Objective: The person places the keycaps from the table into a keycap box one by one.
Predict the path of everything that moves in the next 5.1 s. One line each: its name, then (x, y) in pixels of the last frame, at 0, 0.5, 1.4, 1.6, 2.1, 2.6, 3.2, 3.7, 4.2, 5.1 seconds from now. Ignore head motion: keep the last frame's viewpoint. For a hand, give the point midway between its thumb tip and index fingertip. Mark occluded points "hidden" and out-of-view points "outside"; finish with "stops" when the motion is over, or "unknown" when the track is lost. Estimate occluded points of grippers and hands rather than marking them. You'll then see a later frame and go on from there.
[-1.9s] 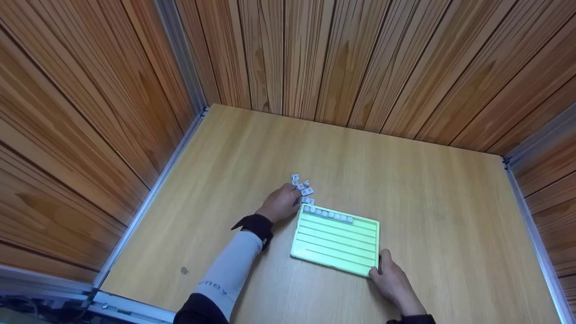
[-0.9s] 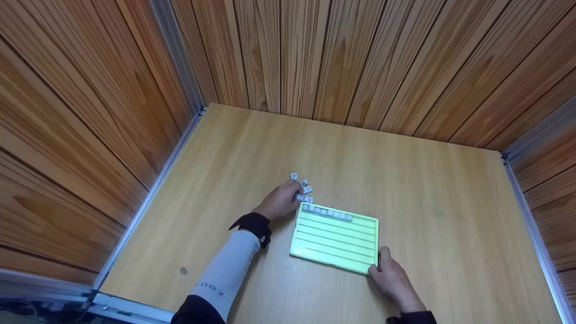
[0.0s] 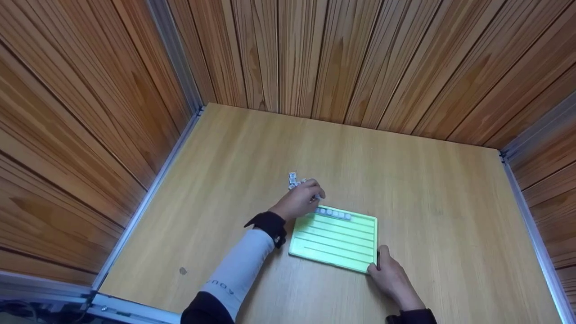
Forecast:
small white keycap: (318, 197) (343, 204) hidden hidden hidden hidden hidden (354, 217) stops
left hand: (327, 200) (349, 206) (365, 218) (363, 218) (361, 220) (361, 220) (360, 220) (334, 197) (308, 178) (300, 177)

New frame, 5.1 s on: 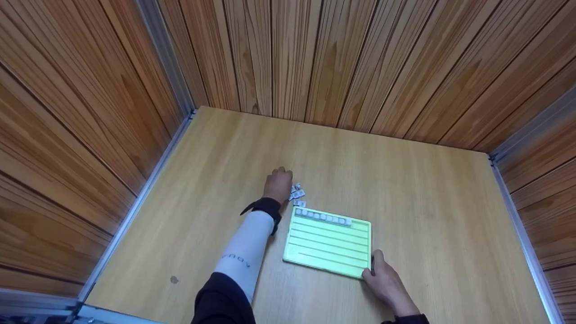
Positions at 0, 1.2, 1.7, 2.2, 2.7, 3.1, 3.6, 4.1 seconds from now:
small white keycap: hidden (310, 185) (336, 204) (345, 214) (353, 221) hidden hidden hidden
left hand: (294, 182) (319, 187) (343, 205) (353, 215) (361, 225) stops

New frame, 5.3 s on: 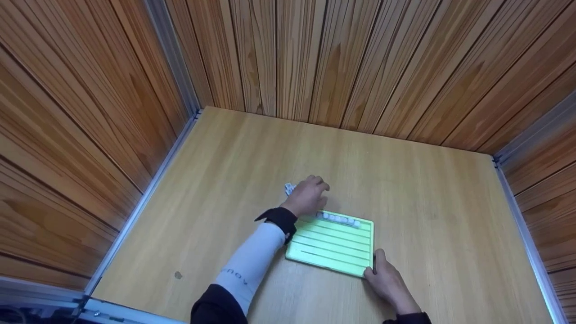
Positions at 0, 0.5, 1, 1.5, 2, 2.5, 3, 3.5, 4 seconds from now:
small white keycap: (288, 186) (287, 186) (287, 185) (286, 184) (294, 188) (305, 191) (330, 205) (360, 216) hidden
left hand: (331, 194) (300, 183) (293, 188) (290, 184) (299, 189) (312, 193) (339, 209) (367, 220) (370, 226)

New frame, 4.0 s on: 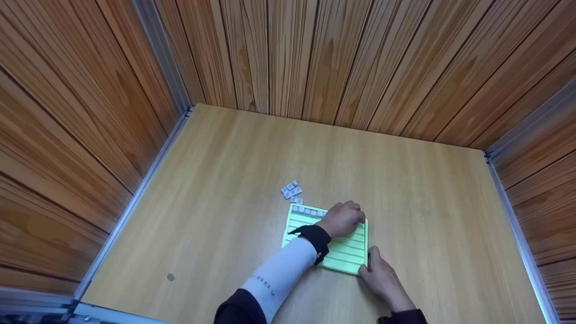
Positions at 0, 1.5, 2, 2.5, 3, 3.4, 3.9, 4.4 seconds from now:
left hand: (365, 223) (331, 201) (303, 191) (287, 190) (289, 191) (290, 192) (289, 190) (295, 192)

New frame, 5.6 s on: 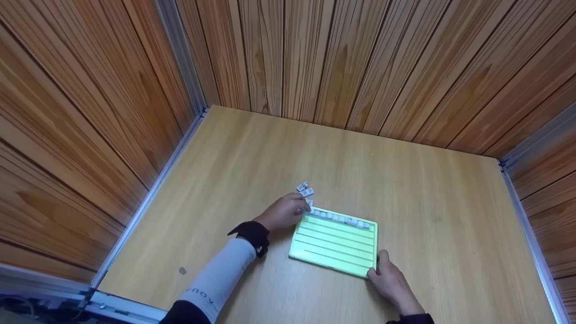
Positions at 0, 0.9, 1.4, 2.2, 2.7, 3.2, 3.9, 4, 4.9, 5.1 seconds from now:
small white keycap: (301, 187) (301, 187) (301, 187) (301, 187) (301, 187) (301, 188) (298, 188) (296, 189) (296, 199) (300, 202)
left hand: (310, 214) (312, 219) (313, 219) (306, 205) (298, 193) (305, 191) (301, 191) (299, 191) (303, 202) (305, 204)

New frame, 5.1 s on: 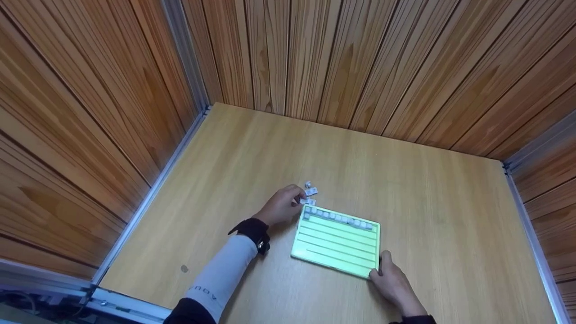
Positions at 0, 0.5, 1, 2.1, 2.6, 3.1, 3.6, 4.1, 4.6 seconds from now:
small white keycap: (302, 202) (307, 206) (308, 207) hidden hidden hidden hidden (312, 217) (312, 217)
left hand: (308, 204) (314, 208) (315, 209) (321, 219) (321, 220) (319, 221) (318, 219) (314, 194) (314, 187)

